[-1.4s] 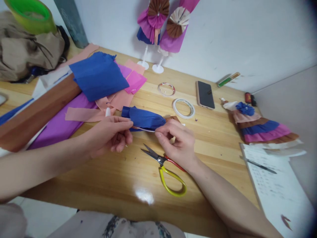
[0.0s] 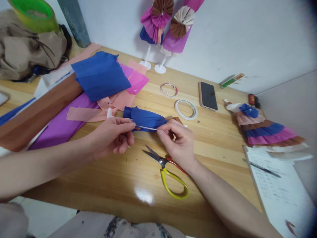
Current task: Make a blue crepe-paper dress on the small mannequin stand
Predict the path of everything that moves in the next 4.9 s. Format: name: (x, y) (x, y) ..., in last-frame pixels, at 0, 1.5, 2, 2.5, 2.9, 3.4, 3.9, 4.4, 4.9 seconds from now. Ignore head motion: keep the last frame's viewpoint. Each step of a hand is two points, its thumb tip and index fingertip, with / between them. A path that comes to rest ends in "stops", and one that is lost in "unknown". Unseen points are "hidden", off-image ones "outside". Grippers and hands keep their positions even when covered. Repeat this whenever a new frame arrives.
left hand: (134, 125)/(131, 133) (133, 127)/(131, 134) (133, 126)/(130, 133) (133, 127)/(131, 134) (133, 126)/(131, 135) (132, 124)/(130, 140) (139, 135)/(140, 122) (140, 122)/(140, 127) (139, 123)/(136, 130)
right hand: (159, 129)/(159, 137) (155, 128)/(159, 132) (158, 131)/(156, 131) (154, 128)/(152, 132) stops

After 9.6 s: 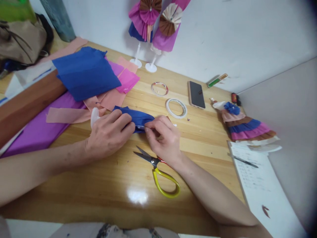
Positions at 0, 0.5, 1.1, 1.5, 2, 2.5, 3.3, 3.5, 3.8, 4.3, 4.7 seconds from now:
thin white strip of double-sided tape: (139, 126) (139, 127) (138, 126) (139, 127) (132, 126) (132, 124) (132, 126) stops
left hand: (129, 124)/(128, 129) (127, 124)/(128, 129) (129, 125)/(132, 125) (129, 133)/(137, 129) (134, 136)/(137, 134) (141, 129)/(142, 139) (142, 131)/(143, 140) (143, 131)/(143, 140) (145, 132)/(144, 140) (144, 131)/(144, 141) (144, 132)/(143, 143)

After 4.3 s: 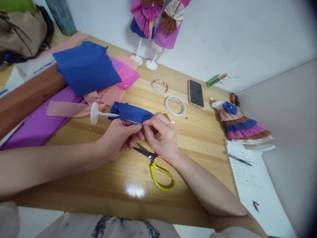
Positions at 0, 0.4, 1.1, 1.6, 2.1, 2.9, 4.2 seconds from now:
left hand: (142, 127)/(142, 136) (142, 128)/(141, 137) (145, 129)/(142, 137) (145, 128)/(142, 138) (145, 128)/(143, 137) (144, 130)/(146, 128) (137, 123)/(141, 130)
right hand: (148, 125)/(142, 129) (148, 124)/(143, 130) (148, 123)/(145, 129) (148, 124)/(145, 128) (151, 128)/(144, 126) (150, 126)/(144, 125) (151, 123)/(145, 123)

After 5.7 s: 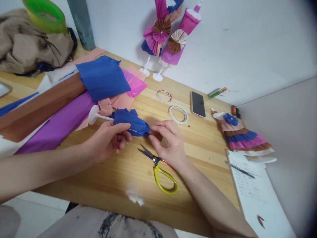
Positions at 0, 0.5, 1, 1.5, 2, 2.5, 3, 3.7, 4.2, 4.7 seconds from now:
small mannequin stand with blue crepe-paper dress: (133, 123) (131, 123) (131, 123) (130, 123) (129, 123) (132, 123) (145, 122) stops
thin white strip of double-sided tape: (132, 130) (131, 130) (125, 129) (126, 130) (125, 129) (127, 129) (146, 126) (148, 131) stops
left hand: (131, 125)/(129, 136) (128, 125)/(126, 138) (111, 121)/(112, 122) (117, 131)/(114, 132) (123, 132)/(124, 135) (137, 138)/(132, 146) (153, 132)/(151, 140) (148, 129)/(148, 135) (148, 126)/(147, 135) (150, 126)/(148, 136)
right hand: (151, 135)/(148, 130) (144, 135)/(142, 136) (150, 136)/(146, 127) (145, 136)/(142, 134) (140, 132)/(139, 135) (150, 139)/(144, 120) (164, 135)/(159, 120) (155, 133)/(154, 136) (155, 132)/(156, 137) (157, 132)/(158, 137)

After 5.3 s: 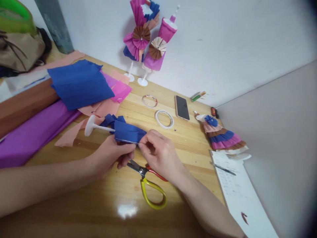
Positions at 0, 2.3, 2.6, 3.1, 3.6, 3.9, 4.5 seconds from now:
small mannequin stand with blue crepe-paper dress: (129, 132) (125, 137) (126, 138) (125, 139) (128, 138) stops
thin white strip of double-sided tape: (128, 141) (128, 147) (132, 145) (129, 148) (136, 137) (138, 141) (138, 142)
left hand: (139, 148)/(130, 156) (140, 152)/(135, 154) (140, 151)/(137, 153) (139, 153)/(135, 156) (143, 147)/(138, 150) (142, 149)/(135, 154) (141, 149)/(135, 155)
right hand: (143, 143)/(144, 150) (136, 145)/(138, 156) (139, 143)/(142, 152) (142, 141)/(145, 149) (150, 133)/(153, 141) stops

